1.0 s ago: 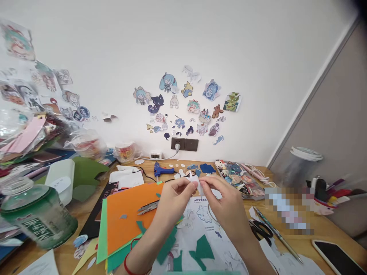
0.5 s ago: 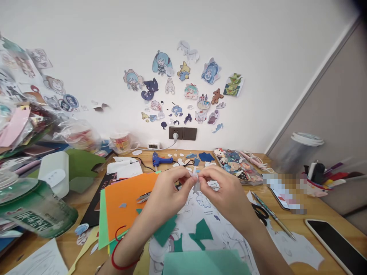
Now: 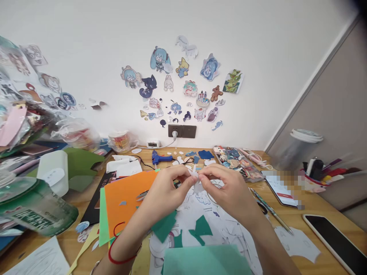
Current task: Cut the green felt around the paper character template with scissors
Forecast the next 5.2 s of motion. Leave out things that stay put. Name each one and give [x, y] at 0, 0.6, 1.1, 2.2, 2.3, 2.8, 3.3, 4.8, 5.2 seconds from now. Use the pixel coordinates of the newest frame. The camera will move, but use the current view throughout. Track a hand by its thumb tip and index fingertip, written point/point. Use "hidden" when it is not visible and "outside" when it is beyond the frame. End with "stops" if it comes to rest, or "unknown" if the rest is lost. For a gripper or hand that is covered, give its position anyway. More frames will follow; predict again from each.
small white paper template: [194, 176] [191, 166] [193, 167] [196, 173] [197, 173] [196, 171] [197, 171] [207, 171] [201, 166]
left hand: [197, 176]/[192, 188] [196, 170]/[190, 176] [200, 172]/[197, 180] [201, 180]/[199, 194] [201, 180]/[200, 194] [202, 179]/[200, 194] [202, 179]/[199, 192] [205, 179]/[203, 187] [202, 177]/[203, 185]
right hand: [201, 176]/[198, 182] [210, 173]/[202, 175] [204, 171]/[203, 176] [206, 178]/[205, 186] [208, 178]/[207, 187] [216, 170]/[215, 177] [209, 174]/[209, 182] [215, 166]/[212, 164] [209, 175]/[203, 177]

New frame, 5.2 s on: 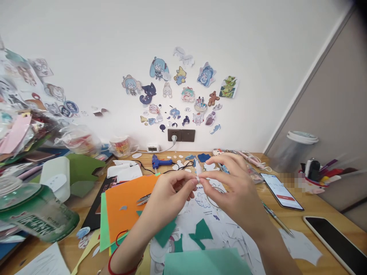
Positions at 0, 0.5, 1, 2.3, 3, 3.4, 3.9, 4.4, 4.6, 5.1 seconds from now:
small white paper template: [198, 169] hidden hidden hidden [180, 271] [171, 267] [175, 266] [176, 268] [180, 268] [183, 269]
left hand: [198, 179]/[200, 188] [198, 185]/[202, 193] [198, 188]/[201, 198] [203, 204]/[203, 205] outside outside outside outside/[175, 274] outside/[176, 274] outside/[184, 247]
right hand: [205, 177]/[199, 180] [205, 181]/[202, 186] [207, 185]/[202, 190] [239, 185]/[235, 173] [193, 274]/outside [184, 271]/[175, 274] outside outside/[181, 268] outside/[186, 270] outside

